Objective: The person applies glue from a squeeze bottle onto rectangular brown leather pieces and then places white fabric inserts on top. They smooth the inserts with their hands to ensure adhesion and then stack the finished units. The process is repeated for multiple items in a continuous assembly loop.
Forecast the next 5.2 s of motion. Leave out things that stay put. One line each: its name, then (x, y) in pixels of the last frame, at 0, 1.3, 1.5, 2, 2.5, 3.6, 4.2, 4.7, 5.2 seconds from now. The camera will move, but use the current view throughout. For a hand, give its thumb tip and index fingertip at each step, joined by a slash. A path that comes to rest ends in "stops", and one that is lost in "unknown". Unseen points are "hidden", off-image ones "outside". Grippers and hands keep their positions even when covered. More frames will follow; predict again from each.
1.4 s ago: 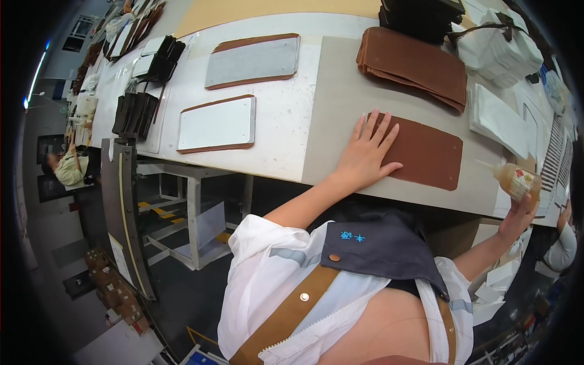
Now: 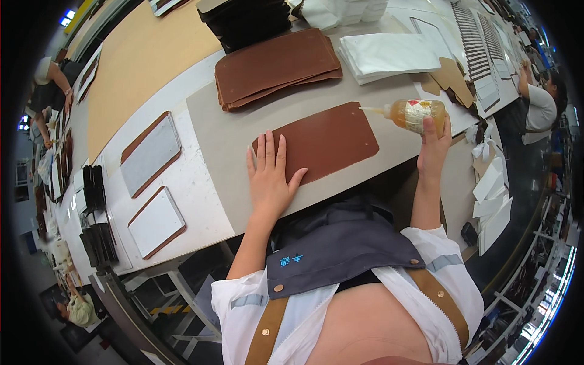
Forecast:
glue squeeze bottle: (415, 115) (413, 119) (411, 119) (410, 120) (406, 121) (350, 133) (304, 145) (293, 113) (294, 114)
left hand: (304, 169)/(281, 137) (265, 191)/(260, 189) (266, 190)/(259, 193) (259, 189)/(258, 184) (260, 189)/(259, 183) (262, 189)/(262, 184) (264, 189)/(264, 183) (247, 199)/(240, 191) (249, 201)/(244, 194)
right hand: (428, 115)/(432, 104) (424, 120)/(432, 114) (422, 120)/(430, 113) (420, 121)/(429, 114) (413, 123)/(427, 115) (349, 142)/(375, 114) (301, 159)/(320, 120) (297, 114)/(300, 82) (297, 118)/(299, 86)

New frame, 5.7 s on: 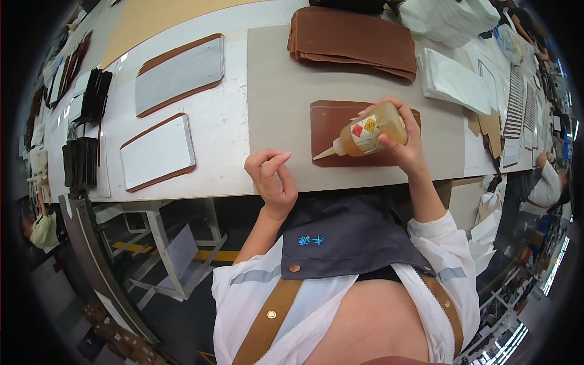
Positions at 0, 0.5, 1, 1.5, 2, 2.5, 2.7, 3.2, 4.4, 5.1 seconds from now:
glue squeeze bottle: (370, 131) (464, 125) (484, 140) (480, 125) (479, 124) (477, 138) (477, 149) (475, 173) (450, 201) (429, 204)
left hand: (278, 162)/(283, 153) (338, 174)/(332, 143) (377, 205)/(382, 160) (368, 196)/(374, 164) stops
right hand: (378, 139)/(377, 103) (469, 130)/(457, 112) (500, 151)/(488, 130) (478, 116)/(475, 105) (474, 115)/(473, 103) (473, 130)/(472, 116) (474, 141)/(472, 126) (482, 174)/(477, 159) (443, 203)/(458, 201) (411, 206)/(438, 197)

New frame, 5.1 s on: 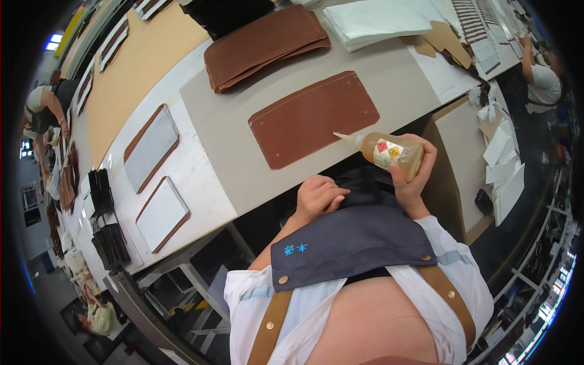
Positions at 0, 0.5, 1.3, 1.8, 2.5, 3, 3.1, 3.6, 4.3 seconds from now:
glue squeeze bottle: (390, 152) (345, 165) (436, 65) stops
white fabric insert: (378, 19) (378, 19) (378, 19) (378, 19) (380, 14) outside outside (355, 2) (294, 77)
left hand: (345, 194)/(344, 193) (348, 196)/(346, 194) (349, 193)/(347, 193) (346, 172)/(339, 177) (368, 46)/(372, 22) (365, 12)/(367, 2) outside outside (231, 92)/(235, 96)
right hand: (387, 163)/(413, 140) (344, 182)/(369, 146) (446, 65)/(422, 53) (392, 30)/(382, 27) (371, 2)/(371, 7) unknown

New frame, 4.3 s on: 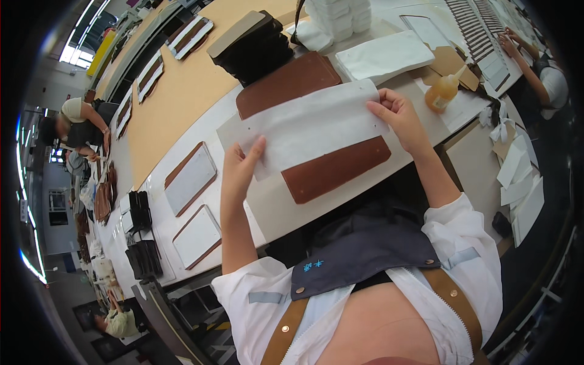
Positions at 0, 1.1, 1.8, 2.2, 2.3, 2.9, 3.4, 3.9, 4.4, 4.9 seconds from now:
white fabric insert: (312, 125) (334, 167) (339, 165) (335, 158) stops
left hand: (261, 138)/(265, 141) (282, 191)/(256, 169) (294, 189)/(291, 176) (293, 181)/(288, 170) (294, 181)/(288, 170) (295, 181)/(289, 170) (296, 182)/(288, 171) stops
right hand: (370, 107)/(363, 100) (390, 134)/(384, 129) (383, 131)/(379, 133) (378, 124)/(375, 125) (378, 124)/(375, 125) (377, 124)/(375, 123) (376, 128)/(373, 112) (373, 131)/(371, 125) stops

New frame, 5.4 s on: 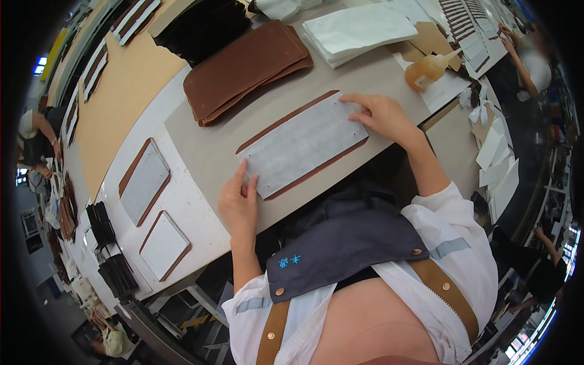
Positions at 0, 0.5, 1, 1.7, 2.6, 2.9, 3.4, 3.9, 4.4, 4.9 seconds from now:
brown leather piece: (302, 144) (302, 144) (302, 144) (302, 144) (302, 144) (302, 144) (302, 144) (302, 142) (206, 162) (144, 182)
white fabric insert: (303, 145) (303, 145) (301, 142) (301, 142) (301, 142) (301, 142) (301, 142) (303, 143) (205, 162) (144, 182)
left hand: (255, 179)/(244, 162) (259, 180)/(244, 161) (246, 188)/(242, 170) (253, 211)/(255, 186) (284, 177)/(251, 147) (264, 174)/(226, 154) (287, 164)/(262, 134) (236, 154)/(227, 150) (158, 179)/(149, 172) (116, 201)/(112, 202)
right hand: (352, 118)/(346, 100) (351, 117)/(343, 98) (365, 124)/(359, 104) (294, 213)/(270, 176) (333, 148)/(334, 98) unknown

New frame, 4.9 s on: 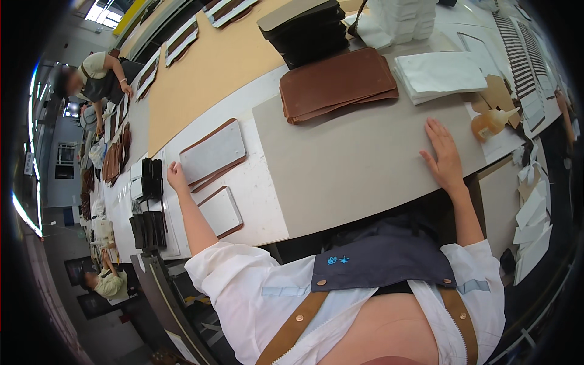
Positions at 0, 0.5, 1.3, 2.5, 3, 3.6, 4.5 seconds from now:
glue squeeze bottle: (490, 123) (490, 123) (490, 123) (494, 135) (480, 134) (459, 136) (461, 136)
brown leather piece: (338, 81) (338, 81) (343, 77) (375, 150) (374, 152) (375, 158) (375, 158)
left hand: (177, 162)/(172, 161) (301, 109)/(296, 92) (316, 98)/(313, 96) (409, 159)/(410, 130) (414, 159)/(412, 124) (318, 176)/(317, 164) (315, 201)/(323, 193)
right hand: (423, 150)/(429, 124) (423, 151)/(430, 126) (422, 149)/(428, 128) (498, 141)/(513, 132) (484, 139)/(498, 125) (459, 137)/(477, 132) (466, 136)/(478, 132)

